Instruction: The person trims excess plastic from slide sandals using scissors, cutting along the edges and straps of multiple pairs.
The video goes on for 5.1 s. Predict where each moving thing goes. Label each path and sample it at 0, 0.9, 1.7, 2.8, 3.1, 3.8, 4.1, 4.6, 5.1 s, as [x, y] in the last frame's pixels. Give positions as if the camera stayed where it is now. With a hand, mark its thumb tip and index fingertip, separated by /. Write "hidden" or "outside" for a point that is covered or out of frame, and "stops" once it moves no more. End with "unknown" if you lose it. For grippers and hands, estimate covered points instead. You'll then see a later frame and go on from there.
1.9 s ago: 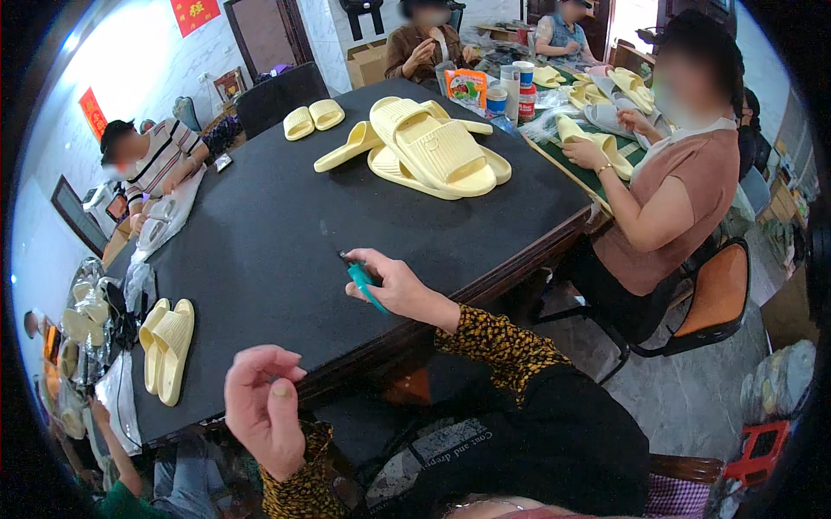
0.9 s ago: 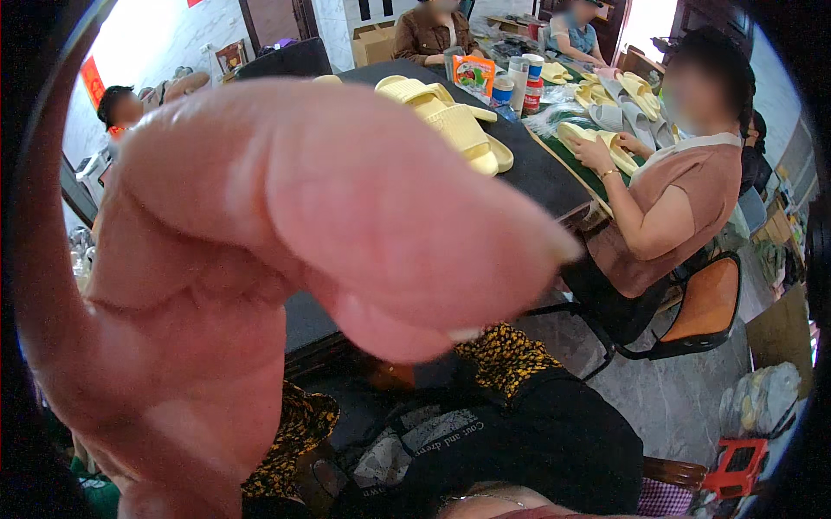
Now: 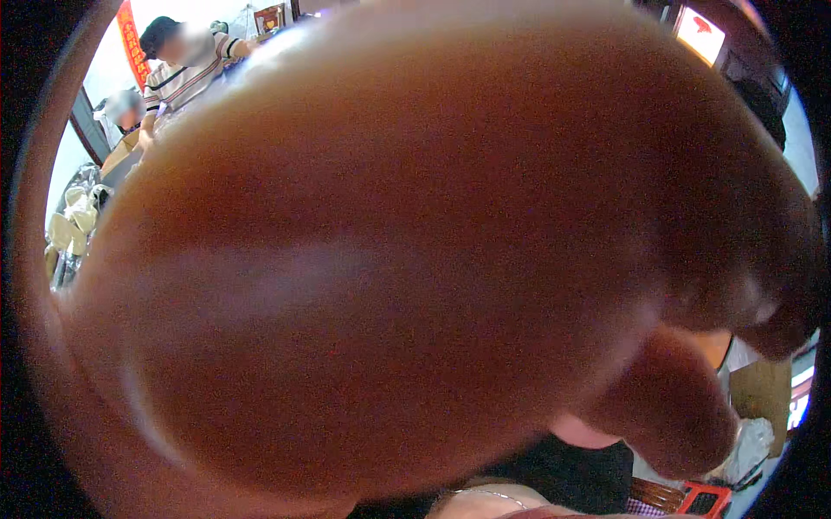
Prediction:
teal-handled scissors: hidden hidden [361, 231] [360, 232] [373, 225] [395, 282] [408, 293] [404, 302] [385, 294]
pair of yellow slide sandals: [146, 264] [146, 264] [146, 264] [261, 252] [287, 274] [295, 294] stops
left hand: [239, 325]/[238, 135] [164, 403]/[153, 223] [124, 261]/[124, 244] [232, 243]/[234, 233] [272, 270]/[268, 255] [290, 308]/[275, 295] [303, 307]/[272, 285] [304, 309]/[272, 283] [309, 309]/[273, 286]
right hand: [376, 244]/[377, 212] [371, 253]/[371, 222] [374, 247]/[369, 218] [369, 252]/[367, 221] [380, 241]/[380, 212] [405, 301]/[403, 256] [418, 311]/[417, 271] [408, 331]/[407, 279] [393, 318]/[388, 270]

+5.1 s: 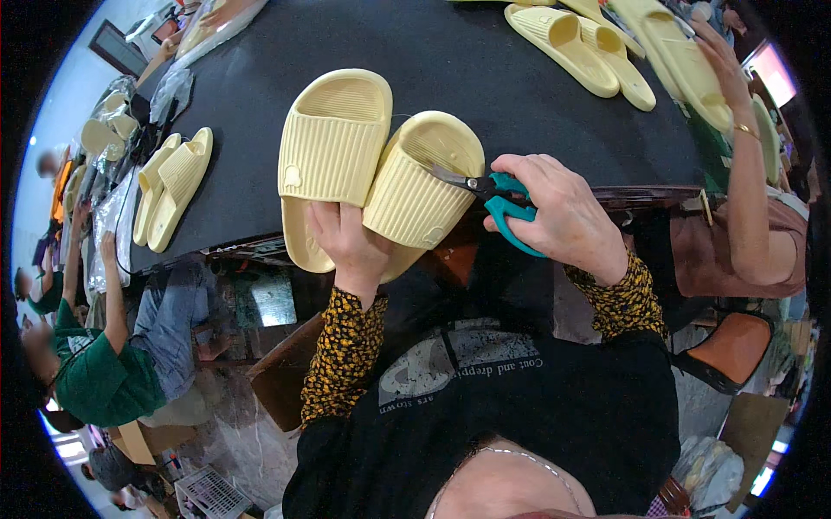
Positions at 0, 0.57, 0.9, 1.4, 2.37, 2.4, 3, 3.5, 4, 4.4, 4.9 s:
teal-handled scissors: [492, 193] [458, 144] [431, 142] [536, 158] [537, 168] [538, 169] [540, 169] [516, 132] [469, 110] [514, 129] [627, 198]
pair of yellow slide sandals: [377, 179] [383, 178] [384, 179] [390, 183] [391, 184] [392, 184] [390, 185] [394, 183] [393, 183] [393, 186] [488, 139]
left hand: [395, 199]/[353, 168] [399, 211]/[378, 184] [400, 216]/[380, 187] [411, 213]/[372, 179] [413, 217]/[369, 180] [414, 218]/[370, 180] [416, 217]/[368, 180] [416, 218]/[376, 184] [409, 215]/[377, 182] [396, 212]/[367, 180] [467, 106]/[460, 99]
right hand: [495, 223]/[501, 168] [487, 160]/[471, 109] [456, 157]/[447, 112] [543, 178]/[544, 132] [549, 188]/[542, 152] [549, 188]/[541, 151] [555, 185]/[545, 148] [527, 152]/[521, 109] [487, 125]/[475, 87] [520, 149]/[525, 111] [611, 209]/[624, 175]

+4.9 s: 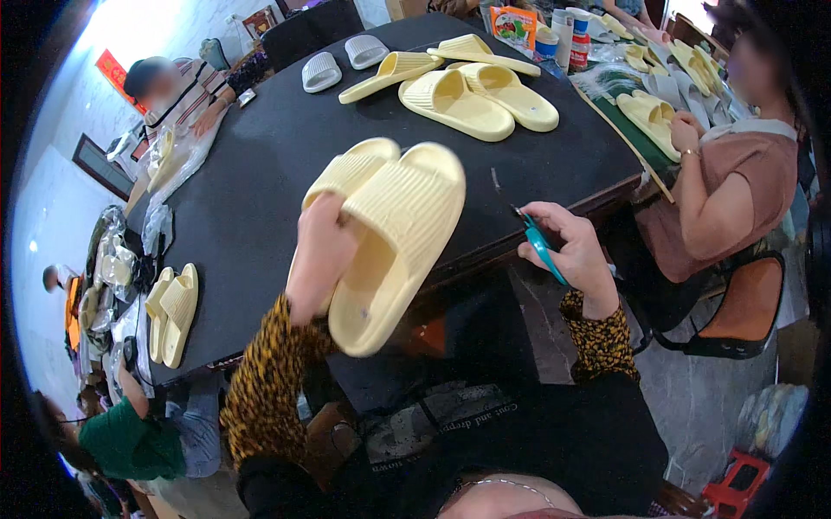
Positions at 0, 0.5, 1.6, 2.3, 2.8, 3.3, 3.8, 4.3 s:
teal-handled scissors: [532, 234] [553, 231] [500, 195] [502, 215] [500, 235] [493, 236] [493, 235] [496, 223]
pair of yellow slide sandals: [380, 236] [488, 107] [533, 116] stops
pair of yellow slide sandals: [173, 313] [173, 313] [197, 295] [341, 216] [404, 224] [402, 236] stops
left hand: [357, 214]/[353, 208] [456, 98]/[446, 89] [194, 294]/[171, 298] [312, 228]/[309, 231] [381, 247]/[370, 230] [386, 256]/[370, 240] stops
right hand: [518, 251]/[522, 212] [537, 251]/[547, 213] [497, 212]/[487, 185] [500, 235]/[494, 202] [507, 250]/[495, 214] [502, 244]/[493, 218] [501, 244]/[491, 217] [502, 234]/[494, 207]

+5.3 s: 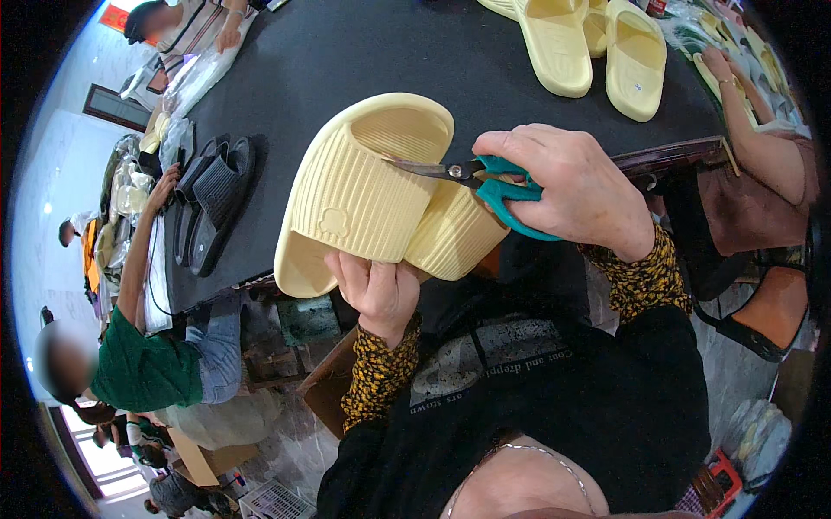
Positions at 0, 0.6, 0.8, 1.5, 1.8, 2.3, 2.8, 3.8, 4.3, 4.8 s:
teal-handled scissors: [478, 179] [526, 135] [532, 140] [548, 152] [514, 157] [503, 58] [434, 67] outside [518, 42] [497, 103]
pair of yellow slide sandals: [387, 197] [394, 198] [386, 185] [402, 152] [418, 144] [482, 111] [458, 109] [581, 22] [623, 23] [623, 23]
pair of black slide sandals: [214, 201] [214, 201] [214, 201] [214, 201] [214, 201] [214, 201] [214, 201] [214, 201] [219, 187] [279, 144]
left hand: [393, 245]/[392, 219] [367, 220]/[356, 198] [350, 191]/[343, 172] [303, 176]/[291, 162] [339, 197]/[331, 187] [321, 167]/[313, 161] [300, 177]/[297, 173] [286, 179]/[281, 175] [208, 193]/[187, 192] [252, 151]/[245, 144]
right hand: [500, 192]/[490, 151] [522, 161]/[524, 113] [524, 166]/[529, 118] [540, 168]/[542, 130] [509, 183]/[507, 138] [491, 71]/[490, 36] [446, 75]/[449, 52] outside [510, 59]/[506, 24] [499, 135]/[491, 86]

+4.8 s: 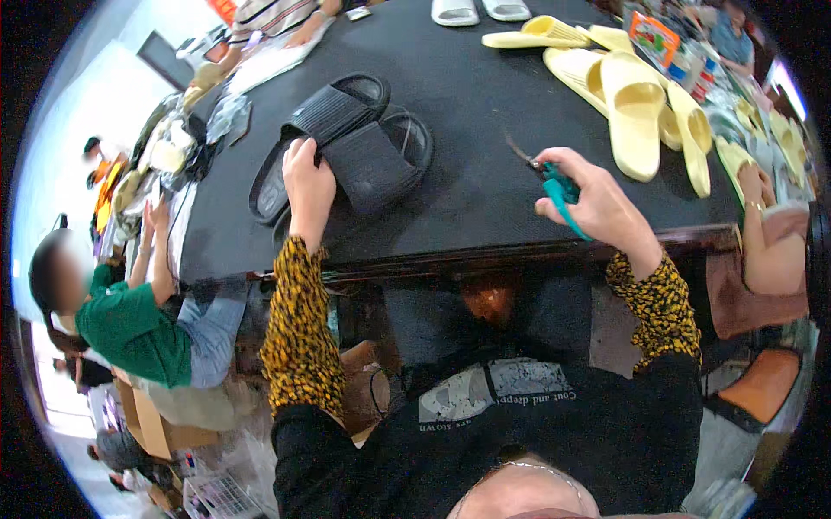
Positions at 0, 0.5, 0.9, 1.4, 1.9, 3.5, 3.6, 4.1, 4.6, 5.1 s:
teal-handled scissors: [551, 180] [562, 234] [564, 236] [570, 232] [554, 191] [571, 172] [570, 169] [569, 175] [576, 200] [572, 227]
pair of black slide sandals: [345, 153] [421, 173] [440, 181] [439, 192] [444, 199] [438, 222] [438, 222] [437, 225] [410, 220] [402, 218]
left hand: [322, 153]/[318, 144] [390, 205]/[388, 190] [415, 229]/[417, 209] [417, 238]/[421, 231] [436, 254]/[445, 247] [424, 272]/[432, 257] [423, 271]/[433, 257] [415, 272]/[429, 254] [393, 254]/[376, 229] [386, 249]/[369, 226]
right hand: [546, 206]/[549, 165] [560, 252]/[571, 213] [564, 249]/[575, 221] [566, 246]/[577, 219] [562, 210]/[570, 171] [581, 187]/[583, 153] [580, 189]/[579, 156] [576, 194]/[574, 163] [577, 224]/[579, 185] [577, 241]/[580, 212]

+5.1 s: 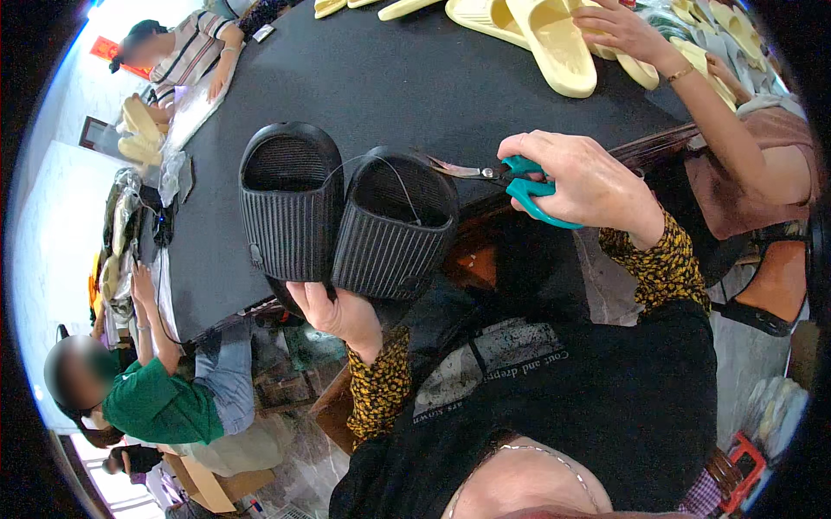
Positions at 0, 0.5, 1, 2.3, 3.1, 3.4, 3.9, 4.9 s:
teal-handled scissors: [508, 178] [508, 159] [500, 155] [558, 129] [385, 79] [388, 76] [394, 79] [380, 100]
pair of black slide sandals: [345, 223] [343, 219] [348, 218] [399, 121] [419, 124] [418, 123] [417, 123] [414, 144]
left hand: [332, 262]/[305, 247] [335, 256]/[306, 243] [345, 253]/[312, 242] [290, 132]/[291, 127] [325, 108]/[335, 110] [321, 122]/[334, 120] [310, 127]/[321, 123] [307, 130]/[318, 128]
right hand: [519, 191]/[512, 158] [518, 175]/[513, 146] [513, 169]/[506, 139] [549, 147]/[554, 117] [384, 100]/[400, 69] [400, 89]/[401, 64] [393, 103]/[404, 65] [394, 110]/[389, 83]

